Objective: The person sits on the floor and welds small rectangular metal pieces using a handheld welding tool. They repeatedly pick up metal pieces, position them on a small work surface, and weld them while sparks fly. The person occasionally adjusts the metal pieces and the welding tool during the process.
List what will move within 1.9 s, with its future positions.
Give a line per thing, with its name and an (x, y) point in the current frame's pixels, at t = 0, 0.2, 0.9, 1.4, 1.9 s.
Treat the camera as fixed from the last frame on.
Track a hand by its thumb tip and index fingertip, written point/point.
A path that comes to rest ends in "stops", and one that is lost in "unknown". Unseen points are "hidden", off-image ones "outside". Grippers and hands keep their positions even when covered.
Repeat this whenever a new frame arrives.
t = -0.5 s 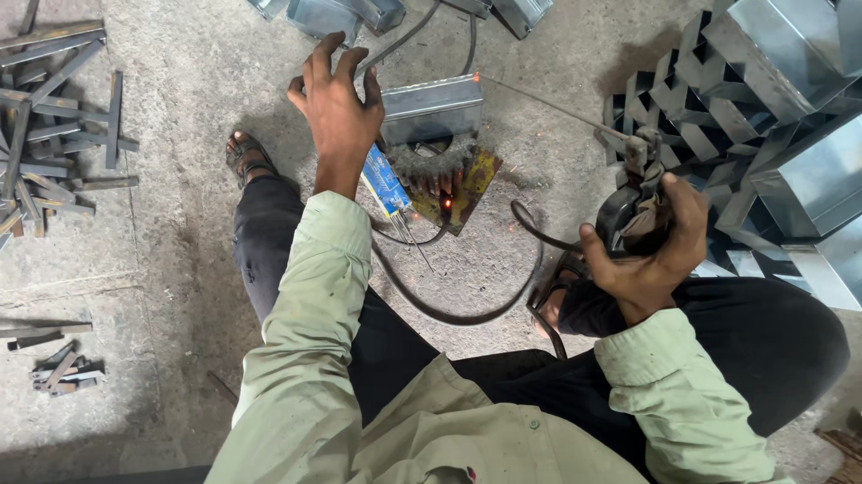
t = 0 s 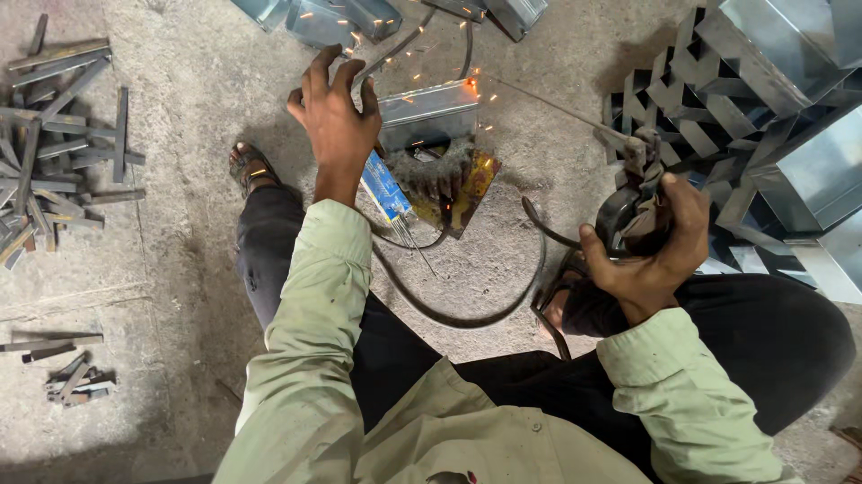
black welding electrode holder with rod: (640, 195) (632, 192) (626, 192) (627, 181) (672, 188)
right hand: (589, 224)/(670, 178) (584, 223)/(661, 176) (581, 222)/(652, 176) (585, 214)/(652, 167) (607, 202)/(718, 158)

